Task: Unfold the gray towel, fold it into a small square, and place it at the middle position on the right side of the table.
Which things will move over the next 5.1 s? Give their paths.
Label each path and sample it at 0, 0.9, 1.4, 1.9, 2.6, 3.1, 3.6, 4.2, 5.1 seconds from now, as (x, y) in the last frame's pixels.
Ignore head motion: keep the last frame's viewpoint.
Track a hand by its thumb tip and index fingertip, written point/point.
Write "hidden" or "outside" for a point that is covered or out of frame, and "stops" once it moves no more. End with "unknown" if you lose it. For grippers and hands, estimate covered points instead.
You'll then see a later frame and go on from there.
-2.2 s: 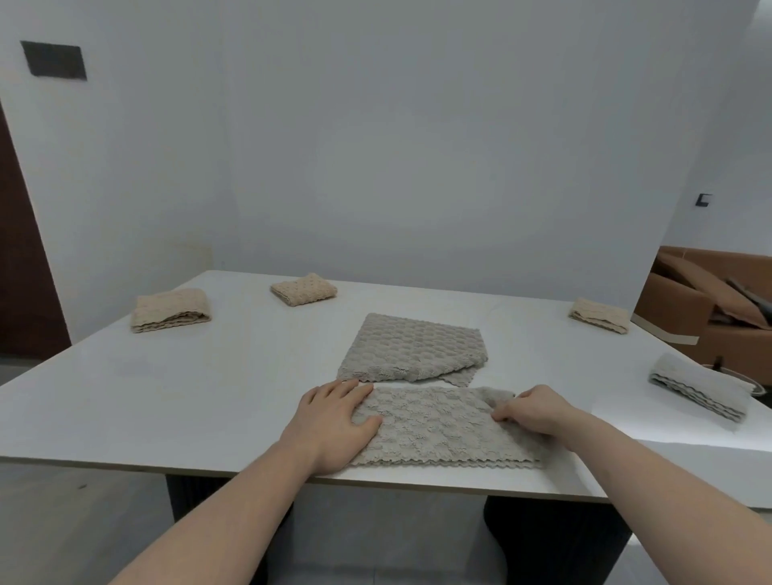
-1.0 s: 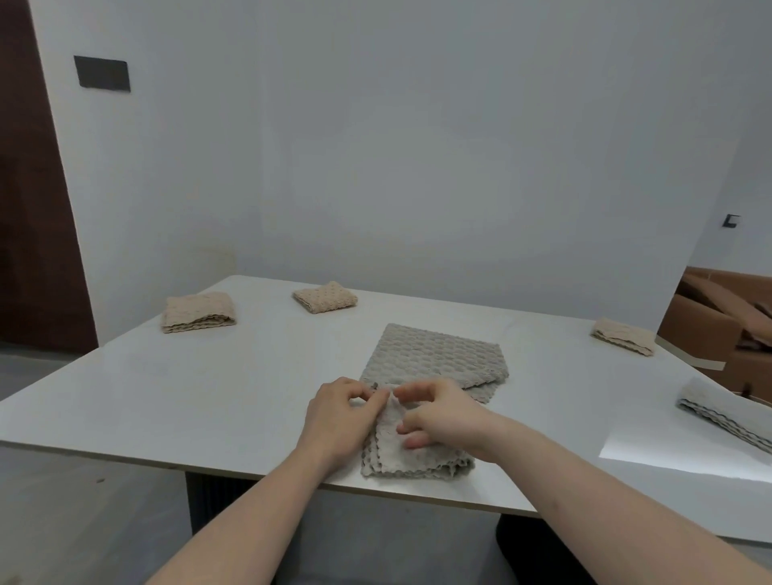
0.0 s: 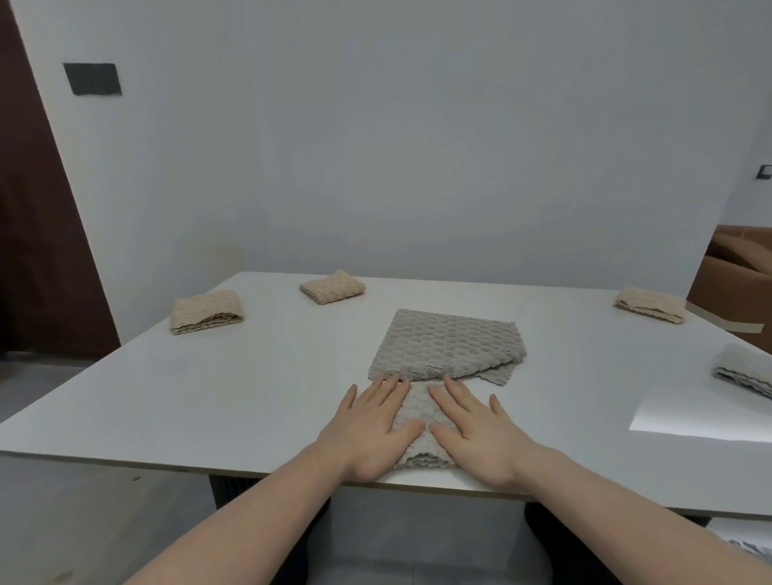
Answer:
gray textured towel: (420, 422) (427, 427) (424, 425) (423, 429) (430, 402) (531, 317) (619, 279) (612, 269) (530, 260)
left hand: (420, 417)/(407, 376) (420, 426)/(393, 383) (391, 423)/(391, 380) (387, 417)/(383, 369) (415, 394)/(362, 376) (496, 283)/(473, 288) (586, 248)/(598, 257) (586, 241)/(591, 254) (546, 253)/(524, 241)
right hand: (432, 421)/(432, 381) (445, 433)/(455, 387) (446, 433)/(453, 388) (451, 432)/(457, 383) (458, 412)/(461, 412) (586, 290)/(568, 305) (676, 260)/(654, 259) (661, 246)/(642, 241) (557, 252)/(544, 247)

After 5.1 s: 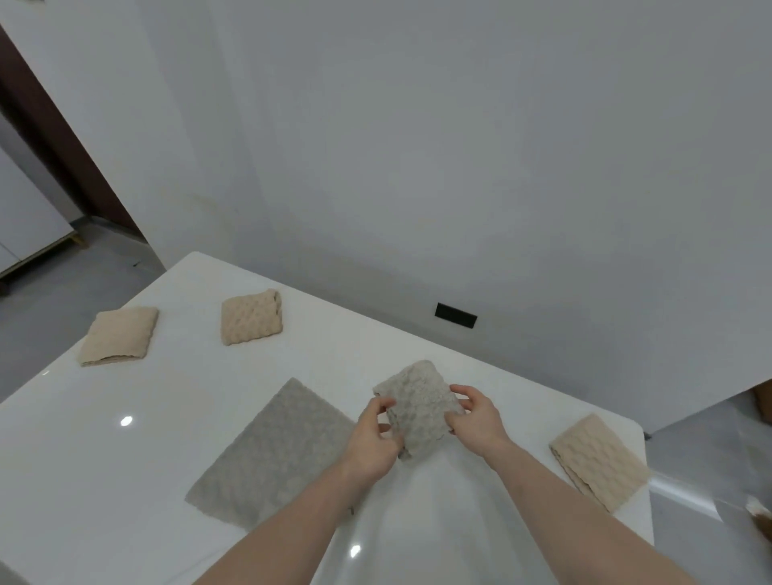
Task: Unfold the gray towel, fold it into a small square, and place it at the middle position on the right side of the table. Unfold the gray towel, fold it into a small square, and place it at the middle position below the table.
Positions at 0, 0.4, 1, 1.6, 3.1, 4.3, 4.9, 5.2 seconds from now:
gray textured towel: (417, 405) (413, 370) stops
gray textured towel: (277, 458) (277, 458) (277, 458) (277, 458) (277, 458) (277, 458) (286, 480) (284, 482)
left hand: (406, 439)/(397, 403) (406, 391)/(390, 365) (374, 406)/(389, 370) (363, 557)/(376, 505) outside (197, 529)/(217, 482) (197, 533)/(213, 500) (190, 521)/(205, 506)
right hand: (449, 416)/(447, 392) (439, 367)/(436, 352) (422, 391)/(423, 361) (472, 578)/(479, 519) outside (263, 567)/(298, 523) (273, 569)/(269, 574) (276, 579)/outside

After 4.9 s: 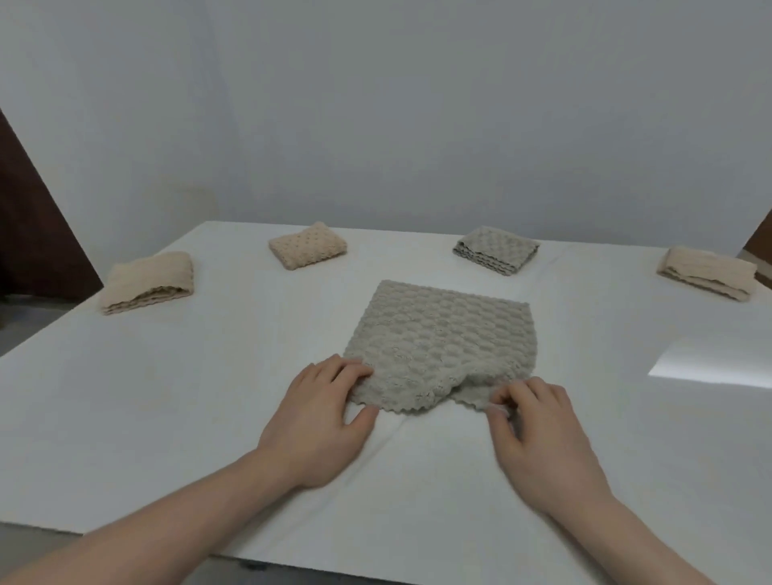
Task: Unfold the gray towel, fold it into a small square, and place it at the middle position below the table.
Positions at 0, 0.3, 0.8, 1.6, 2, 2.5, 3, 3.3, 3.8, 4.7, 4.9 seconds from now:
gray textured towel: (442, 345) (442, 346) (430, 381) (413, 447) (386, 427) (416, 429) (423, 394) (423, 417) (421, 416) (422, 422) (418, 432)
left hand: (374, 402)/(373, 369) (357, 393)/(364, 382) (319, 441)/(340, 414) (222, 497)/(249, 477) (121, 248)/(120, 305) (298, 302)/(300, 320) (306, 310)/(315, 330) (313, 359)/(309, 384) (306, 439)/(318, 442) (306, 468)/(317, 456) (302, 491)/(313, 476)
right hand: (494, 412)/(495, 414) (508, 415)/(508, 425) (528, 476)/(509, 457) (564, 516)/(558, 541) (624, 306)/(622, 358) (541, 318)/(538, 341) (542, 335)/(514, 336) (553, 406)/(520, 413) (551, 492)/(524, 495) (534, 539)/(515, 535) (534, 558)/(520, 538)

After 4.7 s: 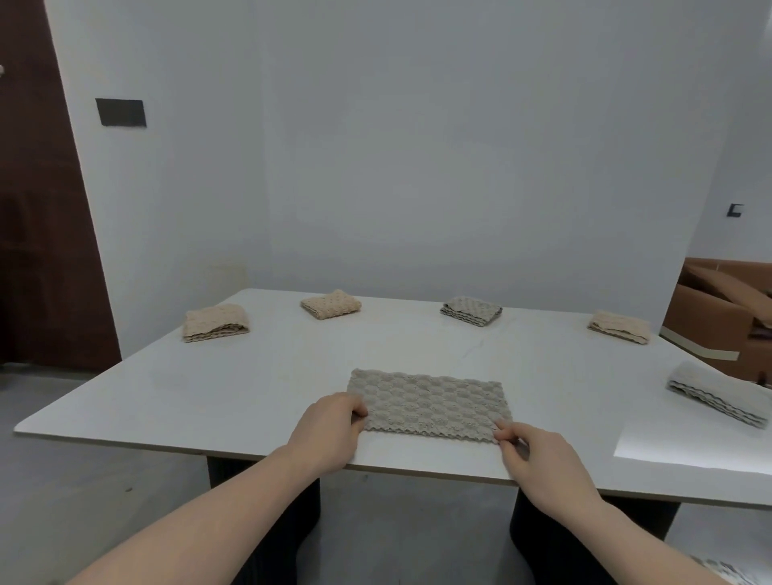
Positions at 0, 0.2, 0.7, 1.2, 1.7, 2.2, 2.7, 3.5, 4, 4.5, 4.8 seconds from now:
gray textured towel: (428, 405) (427, 411) (440, 421) (430, 411) (423, 410) (419, 409) (406, 403) (380, 399) stops
left hand: (360, 413)/(365, 410) (361, 421)/(365, 418) (418, 404)/(423, 386) (427, 401)/(416, 376) (396, 394)/(378, 371) (356, 393)/(346, 372) (353, 390)/(349, 374) (359, 382)/(352, 395) (349, 384)/(344, 388) (359, 397)/(359, 371) (354, 397)/(358, 369)
right hand: (504, 447)/(492, 444) (504, 454)/(495, 447) (472, 404)/(465, 386) (453, 403)/(462, 378) (460, 396)/(485, 379) (487, 405)/(496, 411) (446, 348)/(465, 330) (409, 371)/(396, 356) (393, 402)/(397, 376) (394, 400)/(403, 374) (392, 405)/(406, 375)

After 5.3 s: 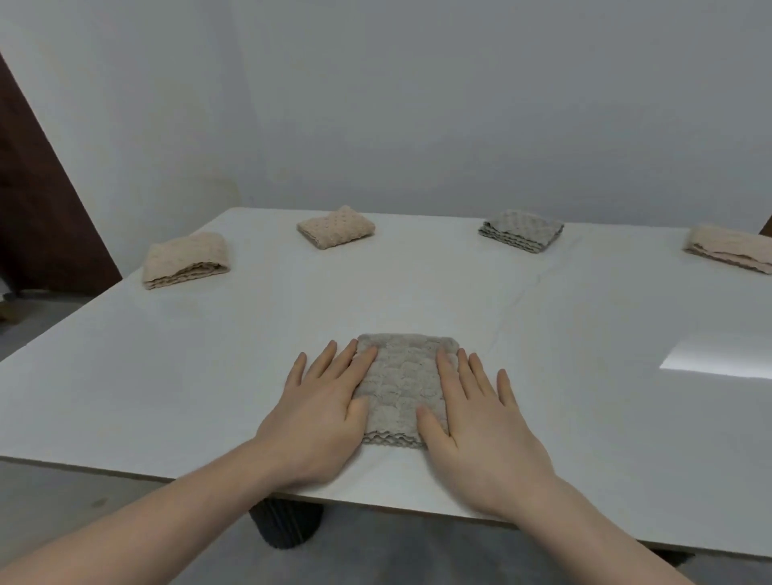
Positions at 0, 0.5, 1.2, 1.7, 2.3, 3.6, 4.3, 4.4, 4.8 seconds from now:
gray textured towel: (403, 388) (401, 416) (452, 417) (469, 373) (508, 391) (504, 421) (506, 418) (502, 408) (530, 370)
left hand: (360, 389)/(372, 337) (379, 395)/(369, 351) (420, 317)/(424, 337) (436, 293)/(408, 320) (508, 338)/(507, 356) (534, 400)/(474, 346) (509, 400)/(471, 346) (485, 375)/(462, 329) (577, 334)/(538, 283)
right hand: (425, 403)/(445, 346) (435, 413)/(446, 354) (569, 338)/(535, 277) (547, 307)/(531, 263) (581, 293)/(545, 298) (611, 374)/(533, 333) (580, 375)/(529, 327) (577, 358)/(535, 315) (750, 332)/(670, 270)

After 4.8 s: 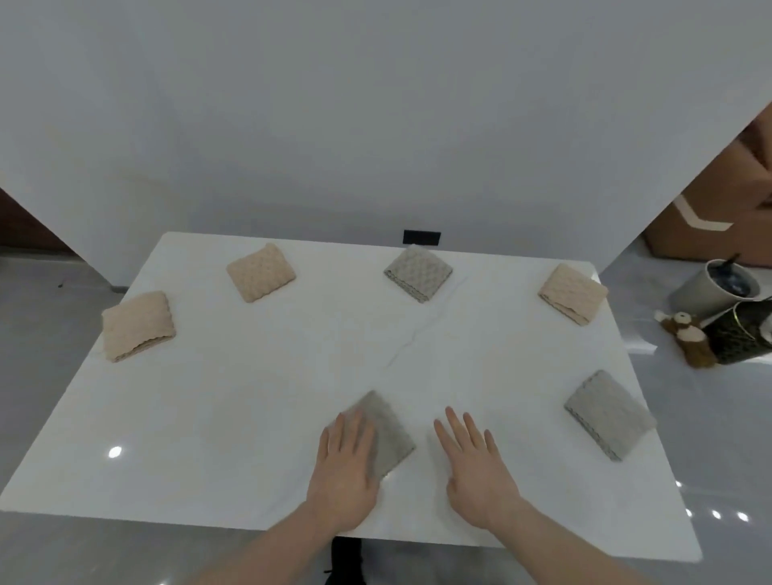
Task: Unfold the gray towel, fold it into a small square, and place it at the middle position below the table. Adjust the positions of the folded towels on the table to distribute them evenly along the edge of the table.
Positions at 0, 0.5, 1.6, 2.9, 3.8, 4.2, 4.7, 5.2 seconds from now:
gray textured towel: (610, 414) (610, 414) (610, 414) (613, 404) (621, 406) (628, 406) (624, 404) (631, 393)
left hand: (373, 466)/(369, 417) (522, 513)/(504, 453) (648, 464)/(615, 419) (621, 426)/(585, 398) (616, 432)/(592, 392) (618, 422)/(601, 380) (611, 424)/(613, 390) (626, 419)/(609, 384)
right hand: (458, 467)/(442, 415) (639, 517)/(623, 457) (702, 445)/(678, 401) (642, 407)/(624, 372) (625, 399)/(599, 364) (635, 404)/(622, 363) (656, 454)/(637, 410) (663, 428)/(638, 387)

